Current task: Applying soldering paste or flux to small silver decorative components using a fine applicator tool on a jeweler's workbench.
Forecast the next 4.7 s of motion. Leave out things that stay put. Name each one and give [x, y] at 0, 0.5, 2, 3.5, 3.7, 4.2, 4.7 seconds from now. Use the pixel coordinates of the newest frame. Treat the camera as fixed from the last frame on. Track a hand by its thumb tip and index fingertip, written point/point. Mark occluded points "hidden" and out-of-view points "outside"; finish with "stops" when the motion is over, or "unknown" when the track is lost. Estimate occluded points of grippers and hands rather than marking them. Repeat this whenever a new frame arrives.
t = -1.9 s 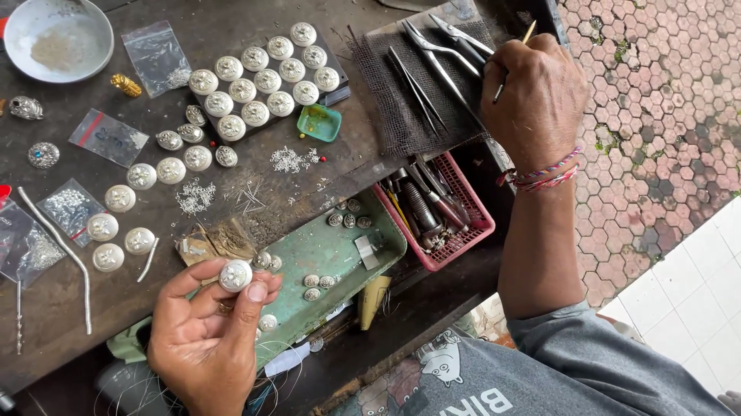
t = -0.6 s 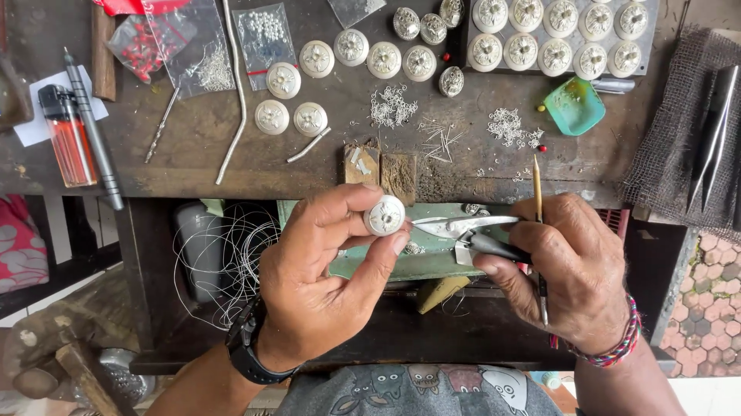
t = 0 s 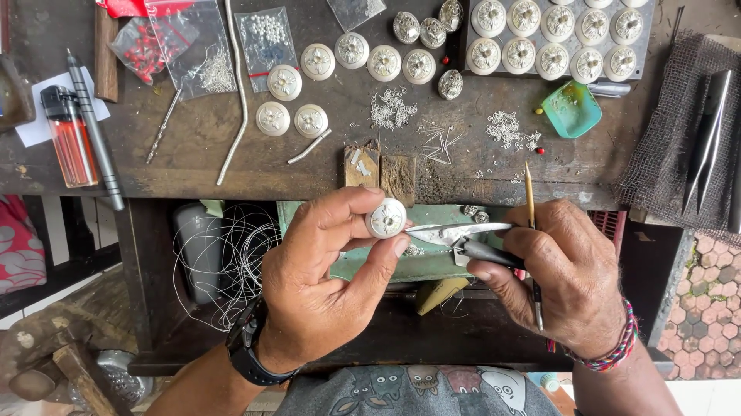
round domed silver ornament: [387, 218] [387, 219] [390, 217] [427, 239] [421, 237] [423, 243] [423, 244]
thin wooden-handled brush: [534, 245] [535, 250] [532, 260] hidden outside [548, 293] [530, 294]
long steel tweezers: [707, 142] [707, 142] [707, 142] hidden [699, 228] [549, 321] [531, 327]
left hand: [399, 245]/[370, 197] [401, 244]/[371, 199] [403, 241]/[378, 198] [444, 265]/[422, 220] [436, 262]/[418, 220] [435, 267]/[419, 226] [434, 268]/[418, 225]
right hand: [476, 267]/[507, 248] [476, 267]/[507, 251] [474, 269]/[509, 256] outside outside/[672, 243] [494, 305]/[513, 301] [477, 301]/[480, 291]

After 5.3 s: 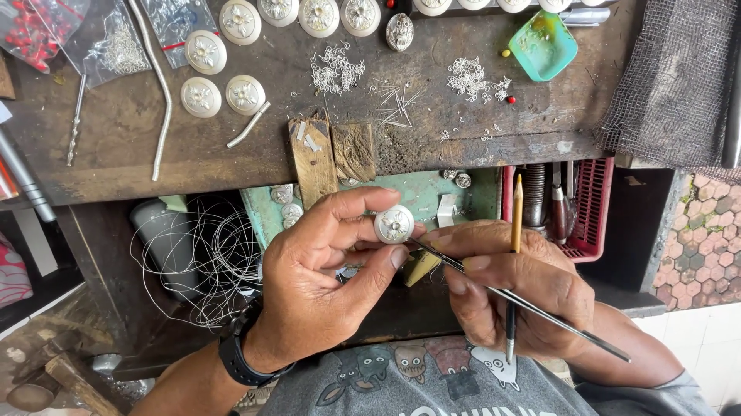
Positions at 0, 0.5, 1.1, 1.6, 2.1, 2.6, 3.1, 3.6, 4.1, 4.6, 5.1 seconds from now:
thin wooden-handled brush: [514, 268] [510, 269] [508, 270] [512, 269] [507, 269] [505, 269] [510, 267] [508, 268] [508, 268] [535, 267] [584, 270]
long steel tweezers: [521, 300] [515, 300] [513, 298] [517, 301] [514, 301] [509, 298] [516, 296] [515, 296] [515, 296] [546, 301] [582, 306]
right hand: [463, 280]/[470, 266] [457, 281]/[466, 264] [456, 279]/[462, 263] [462, 281]/[471, 264] [455, 284]/[465, 265] [449, 282]/[463, 262] [455, 281]/[467, 263] [456, 283]/[466, 264] [456, 282]/[467, 263] [476, 281]/[495, 271] [521, 267]/[544, 268]

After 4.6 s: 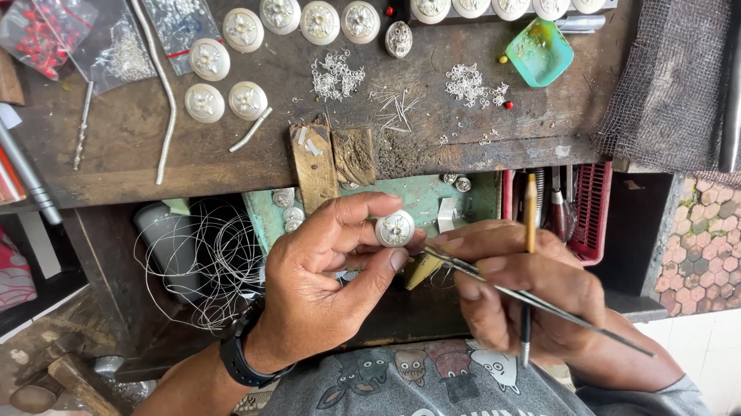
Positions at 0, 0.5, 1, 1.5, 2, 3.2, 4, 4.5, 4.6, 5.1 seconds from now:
thin wooden-handled brush: [528, 269] [575, 271] [497, 286] [491, 282] [495, 280] [487, 289] [488, 288] [499, 287] [514, 282] [499, 282]
long steel tweezers: [537, 302] [571, 299] [497, 314] [491, 309] [495, 309] [485, 318] [487, 317] [500, 318] [514, 314] [500, 313]
right hand: [471, 283]/[488, 273] [513, 268]/[536, 270] [450, 290]/[453, 282] [445, 283]/[450, 276] [445, 285]/[450, 275] [440, 296]/[451, 281] [439, 295]/[450, 282] [451, 296]/[458, 283] [458, 291]/[470, 277] [449, 292]/[460, 279]

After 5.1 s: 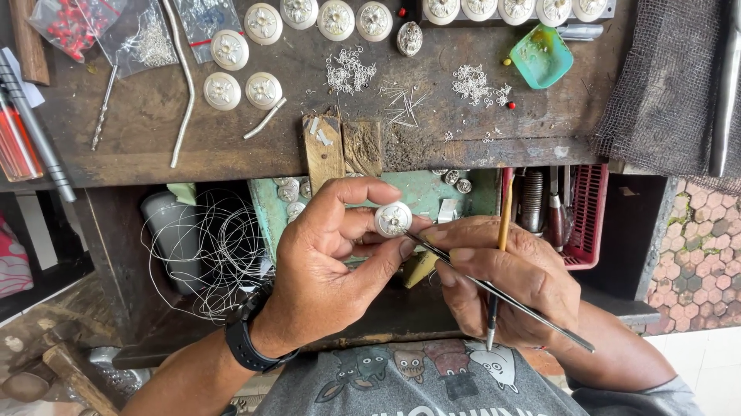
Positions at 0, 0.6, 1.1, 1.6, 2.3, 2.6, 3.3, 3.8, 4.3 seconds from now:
round domed silver ornament: [394, 220] [394, 219] [384, 214] [381, 217] [367, 212] [360, 211] [361, 211] [363, 212] [365, 206]
thin wooden-handled brush: [500, 262] [495, 260] [516, 257] [512, 244] [507, 258] [486, 278] [476, 282] [473, 285] [496, 263]
long steel tweezers: [500, 291] [497, 285] [517, 286] [519, 257] [508, 281] [479, 310] [469, 312] [456, 309] [496, 294]
left hand: [407, 244]/[395, 200] [410, 244]/[393, 200] [405, 237]/[382, 192] [401, 239]/[378, 195] [387, 234]/[368, 193] [382, 230]/[363, 190] [386, 229]/[364, 192] stops
right hand: [452, 272]/[463, 258] [449, 263]/[463, 251] [470, 269]/[479, 252] [463, 255]/[483, 237] [462, 265]/[471, 261] [436, 284]/[445, 269] [429, 288]/[437, 273] [425, 289]/[436, 274] [455, 269]/[425, 243]

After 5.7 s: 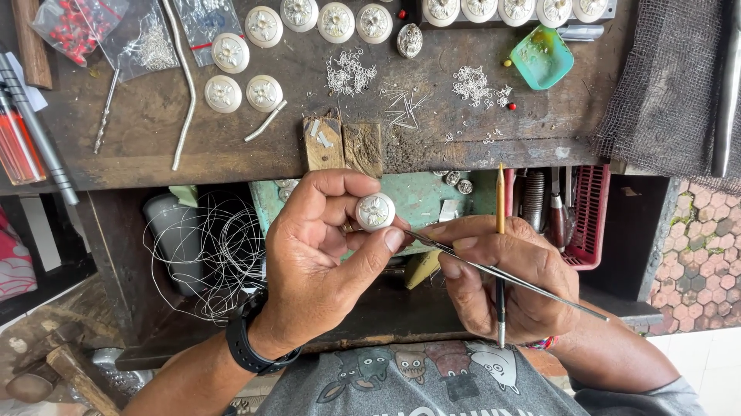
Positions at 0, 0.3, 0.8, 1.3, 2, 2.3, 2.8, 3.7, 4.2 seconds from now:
round domed silver ornament: [375, 211] [385, 213] [396, 221] stops
thin wooden-handled brush: [501, 254] [516, 245] [505, 253] stops
long steel tweezers: [505, 275] [529, 260] [512, 271] stops
left hand: [398, 231]/[373, 191] [401, 237]/[389, 189] [410, 246]/[402, 199] stops
right hand: [455, 263]/[477, 253] [470, 254]/[486, 242] [456, 263]/[462, 260] [454, 256]/[474, 248] [453, 257]/[474, 245] [456, 252]/[468, 248] [453, 254]/[458, 251] [452, 259]/[469, 248] [456, 259]/[474, 249]

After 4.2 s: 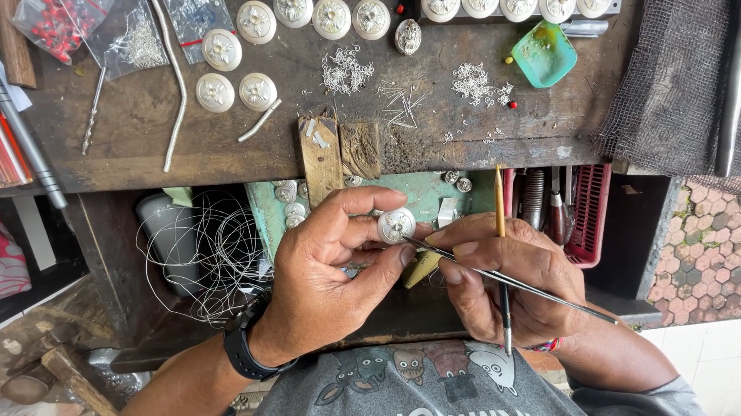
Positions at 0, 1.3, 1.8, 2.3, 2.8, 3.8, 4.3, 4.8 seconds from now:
round domed silver ornament: [396, 225] [392, 224] [389, 236] [382, 239] [384, 233] [388, 219] stops
thin wooden-handled brush: [502, 259] [571, 260] [608, 274] [506, 298] [486, 285] [483, 270] stops
long steel tweezers: [509, 280] [572, 287] [600, 282] [504, 303] [484, 296] [484, 288] stops
left hand: [410, 251]/[401, 203] [397, 249]/[409, 194] [402, 257]/[406, 210] [409, 256]/[391, 219] [410, 249]/[390, 221] [411, 236]/[391, 204] stops
right hand: [457, 265]/[475, 255] [510, 261]/[517, 264] [548, 254]/[576, 251] [453, 283]/[477, 277] [436, 279]/[452, 272] [437, 268]/[446, 260] stops

